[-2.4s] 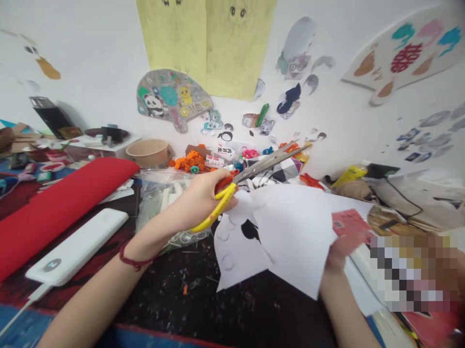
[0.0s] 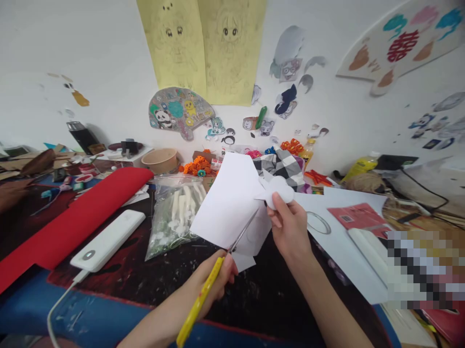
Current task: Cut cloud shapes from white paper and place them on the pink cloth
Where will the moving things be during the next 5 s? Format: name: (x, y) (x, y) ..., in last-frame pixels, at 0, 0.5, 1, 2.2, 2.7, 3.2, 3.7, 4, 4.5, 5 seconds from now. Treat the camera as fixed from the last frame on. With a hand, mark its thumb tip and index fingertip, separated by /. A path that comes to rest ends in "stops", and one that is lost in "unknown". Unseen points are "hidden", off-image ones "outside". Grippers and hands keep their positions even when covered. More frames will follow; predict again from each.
scissors with yellow and red handles: (225, 258) (230, 240) (228, 235) (203, 254) (183, 257) (189, 235) (201, 237) (204, 240) (207, 243) (209, 243)
white paper sheet with cloud outlines: (232, 205) (233, 199) (235, 181) (219, 191) (224, 213) (247, 260) (254, 262) (257, 266) (259, 263) (267, 261)
left hand: (231, 256)/(237, 276) (239, 240)/(237, 251) (239, 238)/(233, 242) (207, 265)/(203, 251) (195, 268)/(176, 248) (198, 248)/(181, 230) (211, 253)/(200, 231) (213, 255)/(203, 236) (217, 258)/(201, 243) (219, 260)/(201, 246)
right hand: (273, 194)/(272, 199) (264, 201)/(264, 211) (250, 215)/(254, 220) (256, 211)/(256, 214) (256, 212)/(255, 216) (255, 218)/(254, 225) (257, 223)/(251, 232) (256, 225)/(251, 235) (256, 225)/(251, 235) (260, 225)/(260, 236)

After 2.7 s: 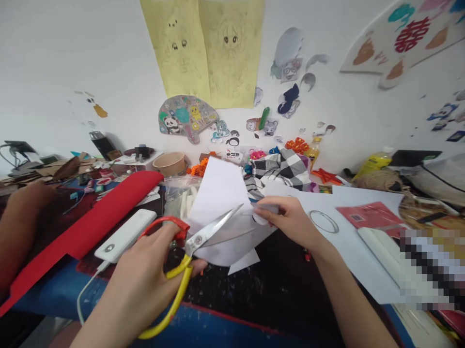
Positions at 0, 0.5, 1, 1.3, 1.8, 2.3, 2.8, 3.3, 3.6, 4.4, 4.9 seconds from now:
scissors with yellow and red handles: (190, 248) (195, 230) (206, 232) (208, 235) (212, 238) stops
white paper sheet with cloud outlines: (224, 208) (246, 251) (254, 254) (256, 257) (258, 254) (266, 253) (268, 252) (268, 252) (268, 252) (266, 233) (266, 233)
left hand: (200, 258)/(183, 241) (203, 241)/(188, 225) (215, 246)/(206, 227) (217, 249)/(208, 232) (220, 252)/(206, 238) (223, 253)/(206, 241) (222, 254)/(201, 244) (220, 254)/(199, 245) (220, 254)/(199, 246) (220, 251)/(199, 248) (218, 248)/(196, 245)
right hand: (256, 209)/(256, 212) (255, 214)/(255, 221) (258, 219)/(253, 228) (257, 222)/(253, 231) (258, 221)/(253, 231) (261, 221)/(261, 231) (260, 221)/(263, 232) (258, 222)/(265, 231) (259, 223)/(268, 228) (259, 221)/(267, 225) (260, 215)/(268, 220)

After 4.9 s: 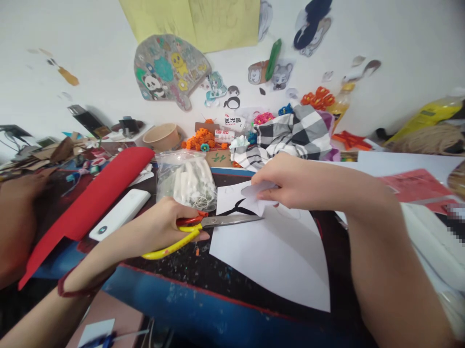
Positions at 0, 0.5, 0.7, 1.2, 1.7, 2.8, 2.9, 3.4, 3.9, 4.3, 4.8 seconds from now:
scissors with yellow and red handles: (201, 224) (201, 218) (190, 213) (219, 145) (223, 102) (246, 140) (246, 141) (249, 142) (249, 142) (250, 143) (251, 139)
white paper cloud cutout: (256, 196) (264, 182) (267, 176) (266, 165) (260, 133) (297, 86) (295, 87) (293, 96) (296, 97) (299, 95) (326, 84)
left hand: (207, 234)/(182, 232) (197, 237)/(195, 215) (188, 229)/(184, 213) (250, 160)/(232, 162) (243, 115)/(228, 122) (263, 133)/(257, 125) (263, 135)/(255, 130) (266, 140)/(254, 131) (267, 138)/(257, 125) (268, 143)/(255, 130) (267, 137)/(251, 137)
right hand: (260, 196)/(271, 201) (269, 182)/(288, 187) (271, 177)/(294, 179) (263, 172)/(279, 175) (255, 137)/(262, 144) (281, 81)/(269, 82) (279, 82)/(269, 85) (279, 90)/(270, 95) (281, 93)/(270, 97) (282, 86)/(270, 93) (307, 73)/(304, 73)

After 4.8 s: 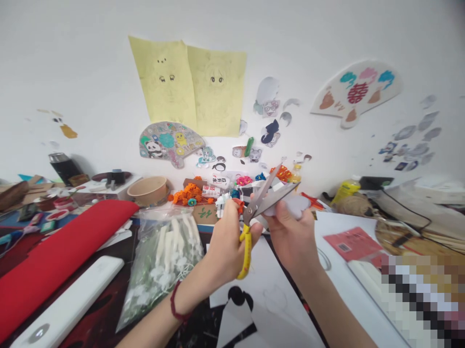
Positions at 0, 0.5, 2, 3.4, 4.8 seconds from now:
white paper cloud cutout: (289, 203) (295, 203) (307, 202) (305, 189) (306, 187)
left hand: (259, 221)/(246, 217) (259, 223)/(244, 217) (257, 223)/(241, 221) (258, 227)/(244, 225) (256, 226)/(243, 229)
right hand: (279, 197)/(277, 191) (285, 198)/(286, 198) (295, 197)/(306, 211) (301, 191)/(298, 197) (304, 191)/(300, 195)

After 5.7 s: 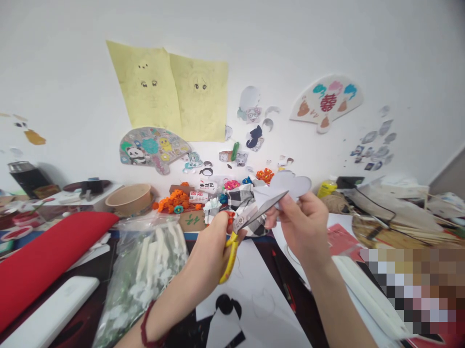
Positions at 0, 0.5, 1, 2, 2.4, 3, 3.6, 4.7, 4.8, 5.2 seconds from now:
scissors with yellow and red handles: (236, 228) (236, 229) (236, 229) (223, 233) (210, 223) (213, 231) (214, 234) (212, 235) (212, 235) (215, 222)
white paper cloud cutout: (284, 189) (284, 190) (285, 190) (280, 188) (249, 206) (244, 212) (242, 222) (246, 216) (246, 216) (264, 197)
left hand: (241, 230)/(228, 234) (241, 229)/(229, 233) (242, 230)/(231, 235) (236, 239)/(224, 233) (236, 224)/(217, 226) (239, 228)/(224, 227) (243, 233)/(232, 221) (245, 237)/(237, 237) (245, 237)/(236, 237) (226, 237)/(215, 218)
right hand: (281, 195)/(277, 197) (281, 194)/(278, 198) (282, 194)/(279, 199) (278, 192)/(276, 194) (250, 209)/(254, 217) (248, 211)/(251, 230) (245, 223)/(254, 241) (246, 221)/(249, 232) (246, 222)/(249, 231) (259, 204)/(260, 211)

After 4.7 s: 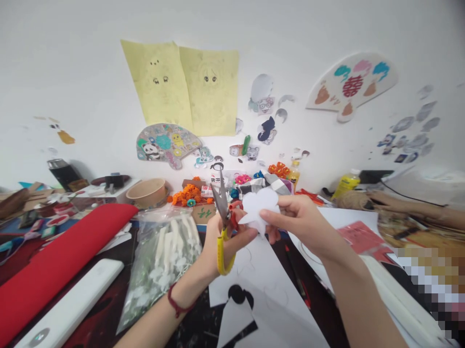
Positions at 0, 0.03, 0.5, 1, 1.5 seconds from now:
scissors with yellow and red handles: (225, 226) (224, 227) (227, 214) (220, 215) (222, 215)
white paper cloud cutout: (259, 208) (259, 208) (278, 188) (299, 179) (283, 184)
left hand: (258, 230)/(250, 229) (258, 229)/(249, 230) (239, 229)/(227, 210) (224, 222)/(223, 214) (227, 225)/(229, 216)
right hand: (259, 213)/(262, 224) (259, 213)/(262, 224) (273, 196)/(274, 203) (287, 186)/(283, 185) (274, 193)/(277, 192)

